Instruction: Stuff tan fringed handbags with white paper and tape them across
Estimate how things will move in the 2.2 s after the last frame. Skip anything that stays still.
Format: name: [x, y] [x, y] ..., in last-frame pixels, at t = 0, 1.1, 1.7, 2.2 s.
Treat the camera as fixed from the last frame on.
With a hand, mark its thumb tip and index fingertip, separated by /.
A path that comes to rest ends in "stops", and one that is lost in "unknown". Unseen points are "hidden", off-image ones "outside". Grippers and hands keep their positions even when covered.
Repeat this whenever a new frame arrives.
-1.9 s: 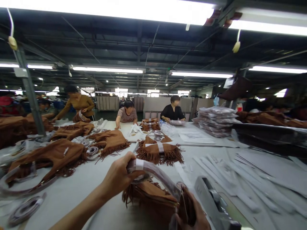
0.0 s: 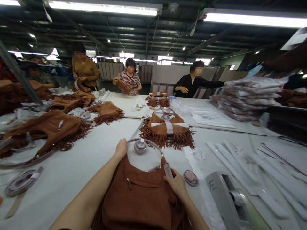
tan fringed handbag: [141, 198] [143, 197] [140, 189] [141, 189]
left hand: [128, 145]/[125, 144] [141, 182]/[142, 169] [127, 206]/[132, 201] outside
right hand: [166, 177]/[167, 168] [164, 169]/[163, 166] [164, 219]/[157, 209] outside

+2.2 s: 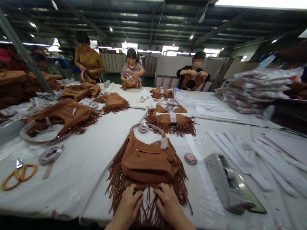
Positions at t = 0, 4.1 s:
left hand: [140, 197]/[143, 195] [165, 206]/[163, 213]
right hand: [160, 196]/[154, 192] [165, 203]/[160, 195]

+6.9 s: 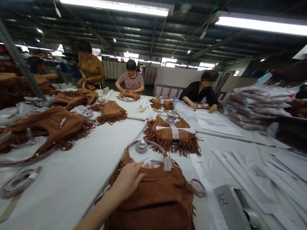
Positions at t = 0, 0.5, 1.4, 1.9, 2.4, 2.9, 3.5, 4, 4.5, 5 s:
tan fringed handbag: [150, 195] [153, 204] [152, 203] [152, 203] [152, 203] [149, 200] [146, 202] [149, 199] [148, 200] [147, 195]
white paper strip: [149, 164] [147, 165] [147, 164] [145, 162] outside stops
left hand: [140, 175]/[143, 164] [143, 162]/[142, 162] [146, 159]/[143, 159] [146, 153]/[147, 153] [139, 205]/[136, 199] outside outside [107, 191]/[110, 194] [125, 186]/[120, 186] [118, 199]/[119, 186]

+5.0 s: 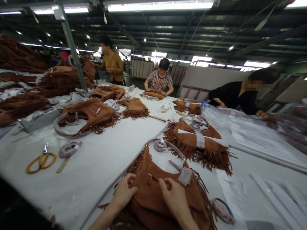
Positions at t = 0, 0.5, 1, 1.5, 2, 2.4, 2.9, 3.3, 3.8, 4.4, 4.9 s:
tan fringed handbag: [163, 197] [161, 192] [164, 189] [163, 194] [166, 200] [162, 204] [162, 204] [163, 202] [163, 200] [166, 195] [165, 195]
left hand: [135, 189]/[137, 178] [130, 175]/[133, 178] [142, 183]/[141, 183] [139, 185]/[139, 185] [128, 181]/[129, 182] [135, 179]/[131, 183] [135, 176]/[134, 178] [134, 176]/[132, 177] [134, 172]/[132, 174] [141, 183]/[139, 175] outside
right hand: [162, 179]/[162, 186] [141, 171]/[144, 181] [145, 173]/[142, 178] [151, 180]/[150, 187] [153, 188]/[154, 191] [175, 193]/[174, 191] [200, 205]/[205, 213] [201, 204]/[205, 207] [198, 201]/[202, 206] [196, 224]/[199, 213] outside

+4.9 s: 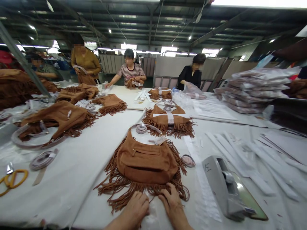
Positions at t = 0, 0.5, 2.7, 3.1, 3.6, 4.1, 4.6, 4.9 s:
white paper strip: [153, 214] [151, 212] [144, 203] stops
left hand: [146, 209]/[147, 207] [144, 226]/[147, 218] unknown
right hand: [163, 193]/[161, 192] [166, 194]/[163, 192] [169, 197]/[167, 190] [159, 174]/[160, 164] [161, 161]/[163, 170] [153, 191]/[157, 170] [155, 178]/[158, 171] [157, 180]/[160, 176]

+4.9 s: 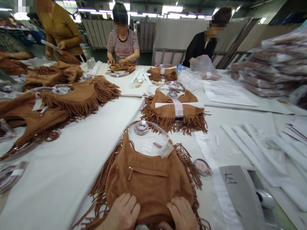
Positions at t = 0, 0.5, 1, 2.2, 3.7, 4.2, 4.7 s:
tan fringed handbag: [149, 187] [147, 182] [145, 185] [145, 184] [141, 182] [142, 188] [144, 187]
left hand: [131, 207]/[134, 211] [128, 194]/[122, 191] [122, 204]/[124, 202] [123, 204]/[114, 202] [119, 204]/[109, 194] [135, 215]/[130, 200] [131, 192]/[123, 197]
right hand: [165, 218]/[168, 207] [165, 190]/[174, 196] [158, 202]/[160, 185] [160, 196]/[166, 198] unknown

